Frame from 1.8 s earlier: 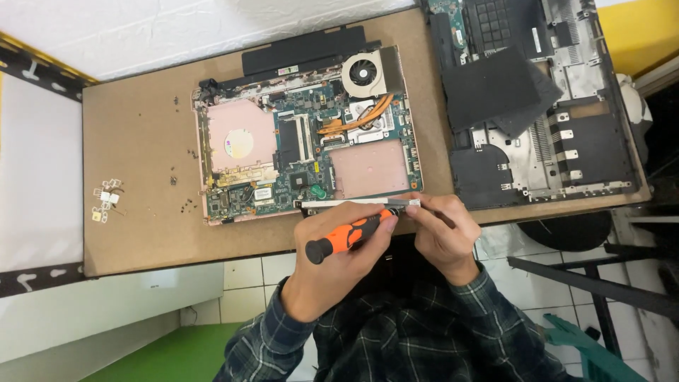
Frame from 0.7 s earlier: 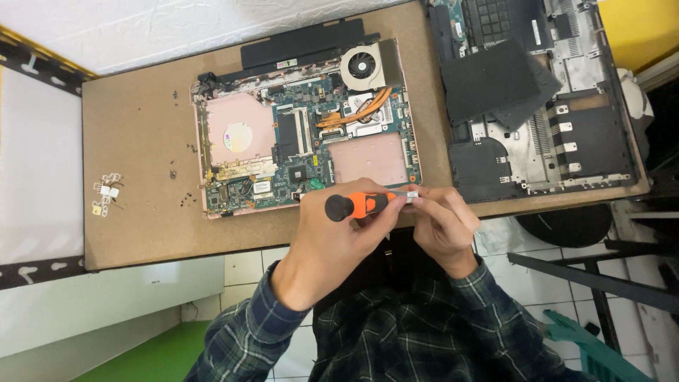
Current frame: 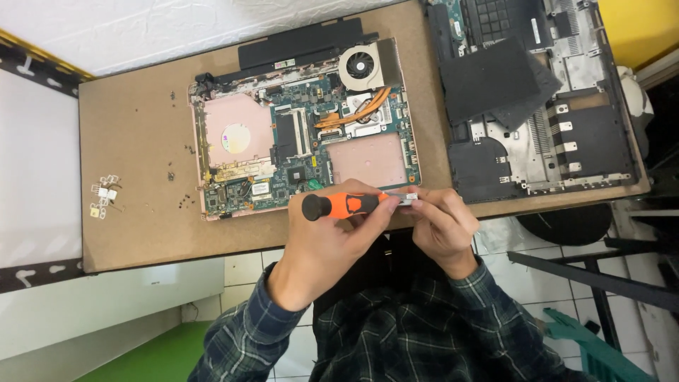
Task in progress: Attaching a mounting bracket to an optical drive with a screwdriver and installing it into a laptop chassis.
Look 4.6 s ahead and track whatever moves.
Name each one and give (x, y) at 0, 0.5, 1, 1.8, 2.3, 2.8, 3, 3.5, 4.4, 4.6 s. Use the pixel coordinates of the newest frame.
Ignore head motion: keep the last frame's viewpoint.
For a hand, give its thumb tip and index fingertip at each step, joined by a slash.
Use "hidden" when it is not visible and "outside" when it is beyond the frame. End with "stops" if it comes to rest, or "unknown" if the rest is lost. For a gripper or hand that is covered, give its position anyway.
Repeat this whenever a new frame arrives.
orange and black screwdriver: (359, 203) (359, 203) (360, 201) (360, 201) (359, 203) (360, 204) (360, 203) (356, 203) (339, 212) (339, 230)
left hand: (387, 201)/(385, 202) (390, 202)/(384, 201) (392, 199)/(387, 198) (395, 197)/(386, 197) (393, 200)/(387, 200) (394, 201)/(386, 201) (394, 201)/(388, 200) (393, 201)/(387, 203) (378, 205)/(370, 201) (379, 223)/(370, 215)

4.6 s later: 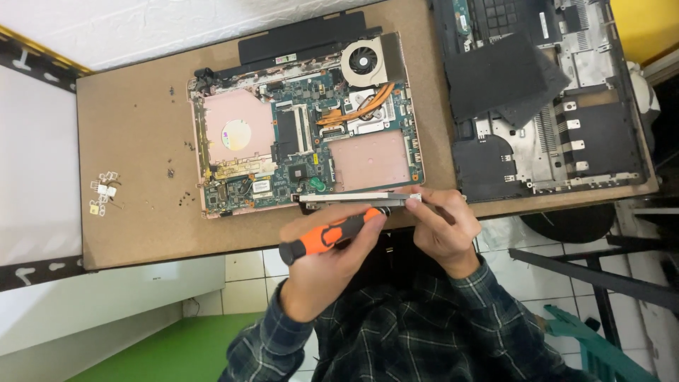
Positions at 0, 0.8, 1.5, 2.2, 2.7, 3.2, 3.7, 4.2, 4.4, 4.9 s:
left hand: (381, 225)/(372, 216) (373, 221)/(367, 208) (372, 221)/(368, 208) (369, 218)/(365, 210) (377, 213)/(373, 214) (374, 213)/(370, 214) (376, 211)/(372, 217) (378, 210)/(375, 220) (375, 208)/(373, 220) (371, 206)/(369, 218)
right hand: (417, 195)/(406, 201) (414, 198)/(407, 201) (414, 196)/(405, 202) (407, 197)/(407, 201) (406, 200)/(411, 200) (405, 201)/(410, 201) (406, 199)/(412, 201) (402, 201)/(410, 201) (407, 200)/(409, 204) (409, 198)/(406, 203)

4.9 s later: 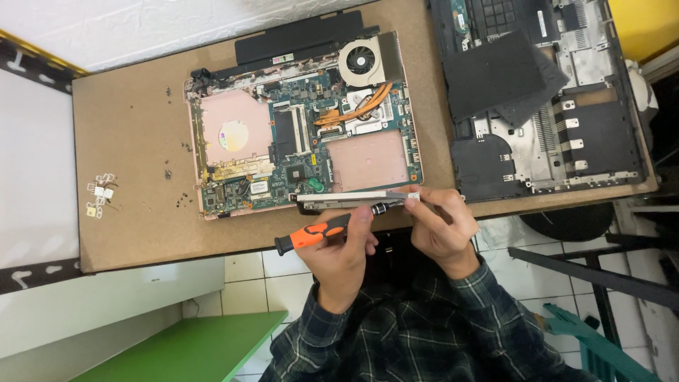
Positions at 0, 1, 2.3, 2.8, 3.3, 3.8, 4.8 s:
left hand: (370, 207)/(368, 219) (363, 208)/(365, 219) (357, 213)/(359, 219) (364, 218)/(359, 213) (357, 215)/(357, 209) (358, 215)/(359, 211) (369, 220)/(363, 207)

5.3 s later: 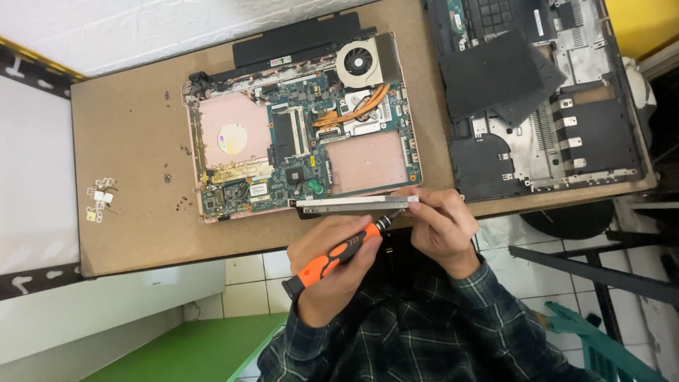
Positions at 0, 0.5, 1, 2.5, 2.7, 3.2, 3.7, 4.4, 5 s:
orange and black screwdriver: (344, 251) (350, 251) (352, 254) (352, 254) (352, 255) (353, 258) (342, 247) (337, 232) (340, 237)
left hand: (378, 233)/(369, 218) (383, 230)/(374, 216) (385, 230)/(377, 218) (385, 230)/(378, 221) (386, 231)/(378, 219) (387, 234)/(380, 222) (379, 228)/(374, 219) (365, 218)/(362, 208) (363, 221)/(367, 213)
right hand: (420, 200)/(414, 198) (417, 202)/(413, 198) (417, 197)/(413, 199) (417, 200)/(414, 199) (415, 200)/(413, 199) (418, 199)/(413, 199) (420, 199)/(415, 199) (405, 200)/(409, 201) (420, 199)/(414, 199)

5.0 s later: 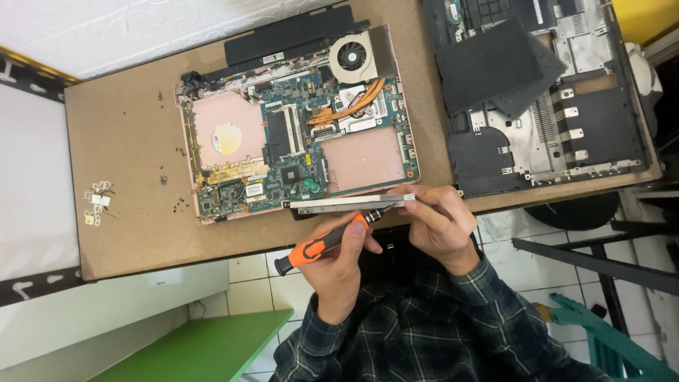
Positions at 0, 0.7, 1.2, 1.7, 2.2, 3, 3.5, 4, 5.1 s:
orange and black screwdriver: (334, 238) (335, 238) (335, 238) (321, 248) (340, 235) (343, 234) (344, 231) (342, 232) (364, 216)
left hand: (358, 221)/(362, 213) (360, 221)/(364, 213) (359, 221)/(364, 214) (354, 227)/(352, 222) (379, 217)/(373, 215) (380, 214)/(373, 204) (383, 212)/(373, 208) (380, 211)/(370, 207) (404, 217)/(395, 208)
right hand: (416, 197)/(409, 198) (417, 196)/(411, 199) (417, 197)/(406, 201) (415, 197)/(406, 199) (414, 199)/(406, 198) (399, 198)/(398, 202) (409, 194)/(402, 202) (409, 196)/(402, 201) (405, 201)/(406, 196)

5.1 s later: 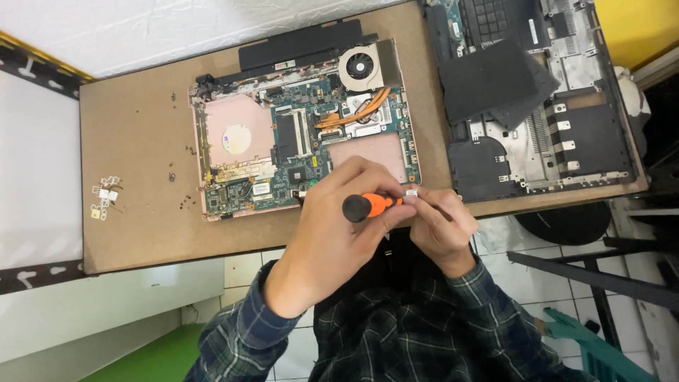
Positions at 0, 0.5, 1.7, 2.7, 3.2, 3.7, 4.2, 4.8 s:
orange and black screwdriver: (375, 205) (373, 177) (384, 181) (386, 185) (390, 190) (385, 184) (397, 197) (394, 209)
left hand: (412, 206)/(403, 198) (409, 194)/(404, 186) (396, 193)/(412, 188) (412, 198)/(409, 189) (419, 202)/(409, 189) (405, 193)/(404, 185) (422, 204)/(414, 198) (434, 219)/(404, 207)

